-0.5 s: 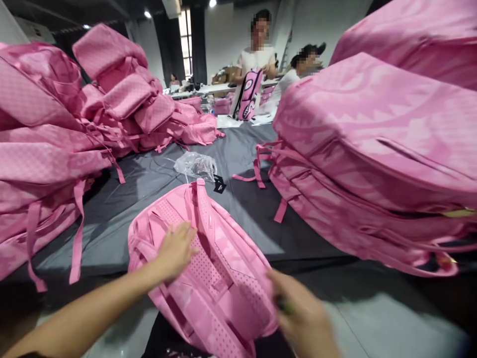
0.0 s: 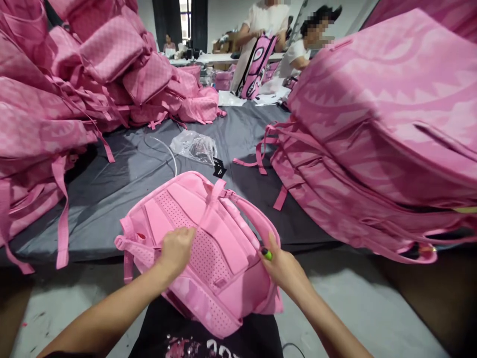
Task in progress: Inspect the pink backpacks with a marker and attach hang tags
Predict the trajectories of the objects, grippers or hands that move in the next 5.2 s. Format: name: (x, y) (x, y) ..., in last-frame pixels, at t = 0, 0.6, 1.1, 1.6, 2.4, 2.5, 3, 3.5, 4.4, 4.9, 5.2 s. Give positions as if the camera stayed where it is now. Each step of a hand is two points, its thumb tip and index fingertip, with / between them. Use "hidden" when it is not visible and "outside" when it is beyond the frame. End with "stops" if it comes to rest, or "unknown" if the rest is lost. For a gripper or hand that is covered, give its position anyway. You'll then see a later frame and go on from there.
pink camouflage backpack: (203, 251) (211, 244) (213, 233) (208, 229) (199, 225) (201, 224) (200, 226) (206, 229) (203, 244) (203, 235) (199, 240)
green marker: (267, 255) (256, 220) (253, 222) (255, 209) (247, 217) (247, 214) (245, 212) (249, 213) (218, 229) (226, 218) (215, 189)
left hand: (194, 238)/(199, 233) (220, 243)/(221, 244) (210, 213)/(200, 205) (223, 221)/(218, 215) (219, 217)/(217, 217) (218, 217)/(218, 217) (217, 217)/(217, 217) (207, 217)/(202, 210) (194, 211)/(212, 184) (197, 204)/(210, 185) (195, 203)/(201, 181)
right hand: (269, 248)/(272, 233) (235, 219)/(235, 209) (242, 216)/(240, 211) (237, 205)/(238, 209) (229, 214)/(230, 213) (228, 213)/(230, 213) (227, 210)/(229, 212) (232, 209)/(232, 209) (205, 229)/(201, 220) (217, 219)/(212, 206) (204, 210)/(205, 189)

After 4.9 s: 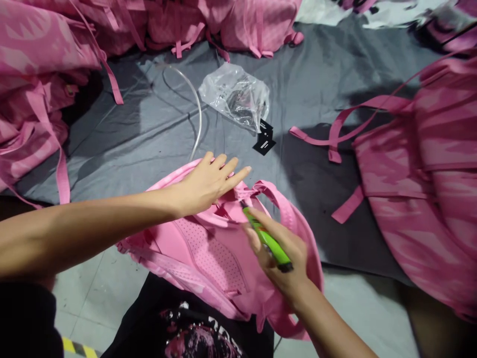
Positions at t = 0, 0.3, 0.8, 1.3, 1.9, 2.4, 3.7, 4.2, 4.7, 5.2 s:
pink camouflage backpack: (222, 247) (213, 244) (216, 244) (215, 238) (210, 237) (207, 236) (213, 239) (213, 246) (216, 257) (218, 257)
green marker: (268, 239) (254, 177) (277, 215) hidden hidden (227, 214) (225, 209) hidden hidden hidden
left hand: (220, 193)/(249, 169) (218, 189)/(236, 158) (217, 192)/(234, 161) (216, 193)/(233, 162) (215, 190)/(231, 162) (214, 188)/(231, 162) (215, 191)/(231, 163) (191, 187)/(228, 156) (188, 187)/(226, 161) (189, 183)/(213, 155)
right hand: (249, 230)/(247, 213) (228, 202)/(238, 174) (266, 223)/(277, 187) (238, 218)/(229, 212) (235, 222)/(226, 212) (236, 222)/(227, 216) (239, 227)/(218, 213) (242, 227)/(222, 211) (237, 222)/(221, 211) (241, 225)/(222, 211)

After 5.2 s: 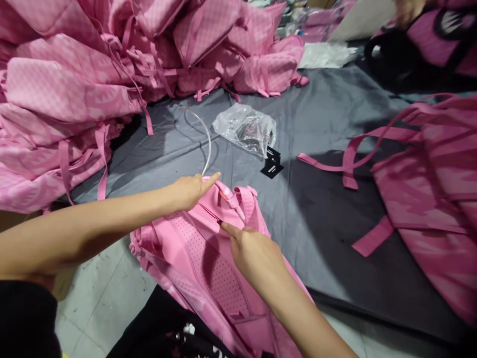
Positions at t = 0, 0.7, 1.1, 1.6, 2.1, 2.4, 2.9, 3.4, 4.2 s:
pink camouflage backpack: (218, 268) (210, 244) (210, 243) (208, 243) (208, 244) (207, 243) (201, 244) (219, 234) (194, 258)
green marker: hidden (214, 223) (215, 225) (213, 225) (235, 209) (250, 199) (278, 179) (279, 161) (274, 218)
black hang tag: hidden hidden hidden hidden hidden hidden (263, 154) (270, 172) (216, 198)
left hand: (197, 198)/(219, 175) (195, 195)/(221, 175) (195, 193)/(220, 175) (195, 192)/(220, 175) (195, 192)/(220, 174) (195, 190)/(220, 174) (190, 189)/(220, 176) (192, 194)/(219, 178) (212, 196)/(217, 191)
right hand: (240, 239)/(224, 225) (211, 218)/(204, 207) (209, 218)/(203, 207) (210, 219)/(204, 209) (209, 216)/(201, 207) (210, 216)/(202, 205) (270, 188)/(264, 177) (272, 171)/(282, 166) (243, 204)/(238, 193)

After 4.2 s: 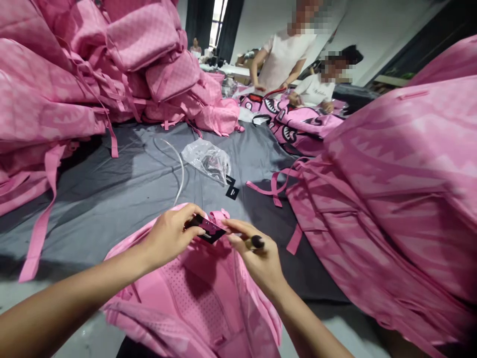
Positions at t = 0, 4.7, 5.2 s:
pink camouflage backpack: hidden outside (174, 314)
green marker: (254, 242) (333, 212) (275, 318)
right hand: (231, 232)/(225, 223) (312, 197)/(359, 154) unknown

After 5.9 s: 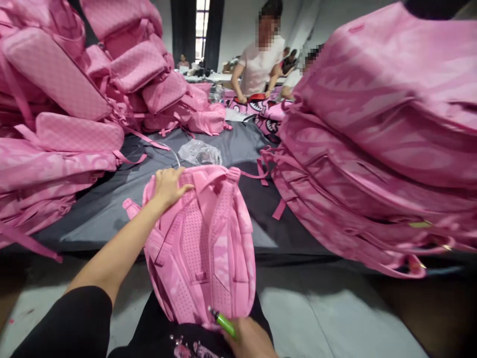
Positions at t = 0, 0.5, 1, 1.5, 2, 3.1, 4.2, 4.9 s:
pink camouflage backpack: (200, 249) (211, 246) (217, 231) (217, 222) (214, 220) (206, 214) stops
green marker: (226, 324) (256, 236) (258, 203) (261, 209) hidden (265, 228) stops
left hand: (192, 182)/(184, 168) (211, 196)/(213, 181) (260, 261)/(262, 256) (243, 214)/(235, 210) (239, 223)/(234, 216) (236, 219)/(235, 219) (233, 216)/(233, 220) (233, 216)/(233, 219)
right hand: (224, 327)/(227, 334) (262, 236)/(262, 238) (256, 203)/(259, 187) (258, 210)/(257, 202) unknown

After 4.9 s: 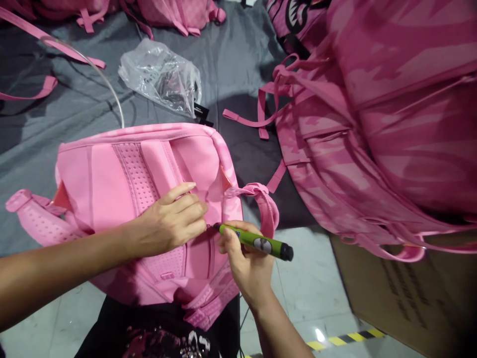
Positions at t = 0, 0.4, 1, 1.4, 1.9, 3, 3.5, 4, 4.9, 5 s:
pink camouflage backpack: (149, 217) (152, 220) (150, 269) outside (188, 290) (191, 267) (200, 265) (210, 267) (203, 250) (202, 249)
green marker: (253, 241) (254, 243) (259, 260) (243, 348) (198, 294) (221, 199) (217, 191) (218, 192) (237, 206) (227, 198)
left hand: (198, 222)/(197, 225) (200, 224)/(197, 226) (185, 241)/(177, 230) (163, 281)/(182, 259) (183, 192)/(202, 154) (185, 197)/(210, 162) (174, 210)/(210, 161) (166, 195)/(203, 159) (203, 195)/(241, 170) (203, 192)/(240, 165)
right hand: (223, 233)/(224, 226) (222, 232)/(222, 225) (229, 248)/(225, 242) (200, 302)/(194, 287) (191, 270)/(177, 269) (220, 210)/(224, 173) (216, 202)/(219, 166) (218, 203)/(221, 167) (221, 206)/(232, 187) (215, 202)/(226, 179)

